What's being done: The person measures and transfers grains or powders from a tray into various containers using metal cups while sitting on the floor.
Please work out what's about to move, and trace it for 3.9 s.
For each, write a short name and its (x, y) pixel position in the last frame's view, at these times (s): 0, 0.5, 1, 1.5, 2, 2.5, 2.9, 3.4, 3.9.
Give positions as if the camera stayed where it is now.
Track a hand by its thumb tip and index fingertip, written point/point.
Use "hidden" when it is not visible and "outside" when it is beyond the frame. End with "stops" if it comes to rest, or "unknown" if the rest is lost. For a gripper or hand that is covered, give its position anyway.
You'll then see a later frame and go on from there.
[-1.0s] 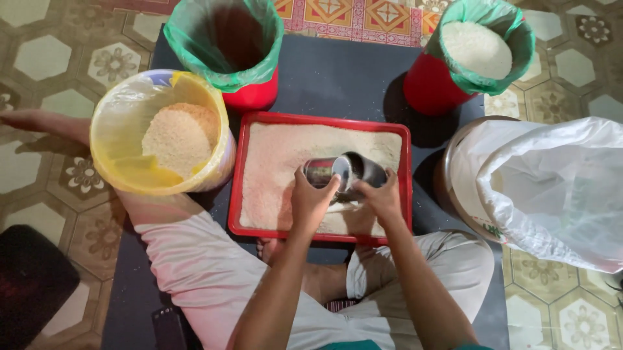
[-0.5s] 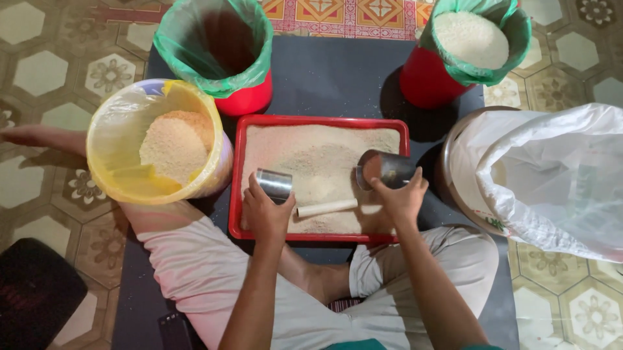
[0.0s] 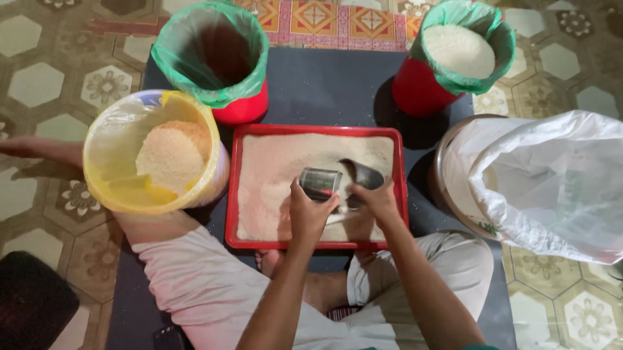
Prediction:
large dark metal cup: (362, 180) (377, 170) (364, 161) (366, 157) (368, 153) (369, 149) (371, 145) (369, 143) (383, 151)
short white plastic pipe: (339, 218) (339, 218) (339, 218) (339, 218) (330, 209) (289, 221) (287, 218) stops
left hand: (344, 198)/(302, 176) (319, 201)/(321, 194) (322, 199)/(328, 195) (321, 217)/(323, 205) (316, 219)/(315, 211) (286, 212)/(282, 205) (283, 205)/(279, 196) (282, 207)/(279, 197) (280, 206)/(276, 192)
right hand: (345, 191)/(375, 180) (378, 178)/(390, 180) (343, 186)/(396, 151) (347, 189)/(397, 144) (346, 186)/(399, 140) (348, 184)/(403, 137) (351, 182)/(407, 131) (351, 182)/(404, 130) (367, 182)/(425, 135)

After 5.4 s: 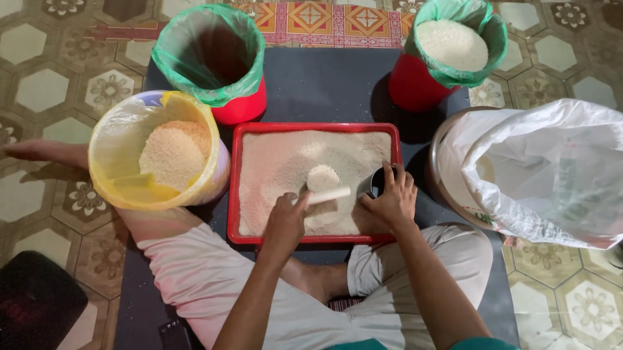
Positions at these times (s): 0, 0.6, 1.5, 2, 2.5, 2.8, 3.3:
small shiny steel cup: (323, 181) (323, 181) (323, 181) (323, 181) (322, 182) (300, 174) (169, 141)
short white plastic pipe: (324, 196) (323, 167) (323, 204) (324, 222) (318, 220) stops
left hand: (302, 209)/(310, 193) (309, 184)/(308, 170) (306, 219)/(307, 205) (308, 227)/(313, 216) (341, 193)/(306, 163) (322, 178)/(285, 156) (167, 116)/(131, 114)

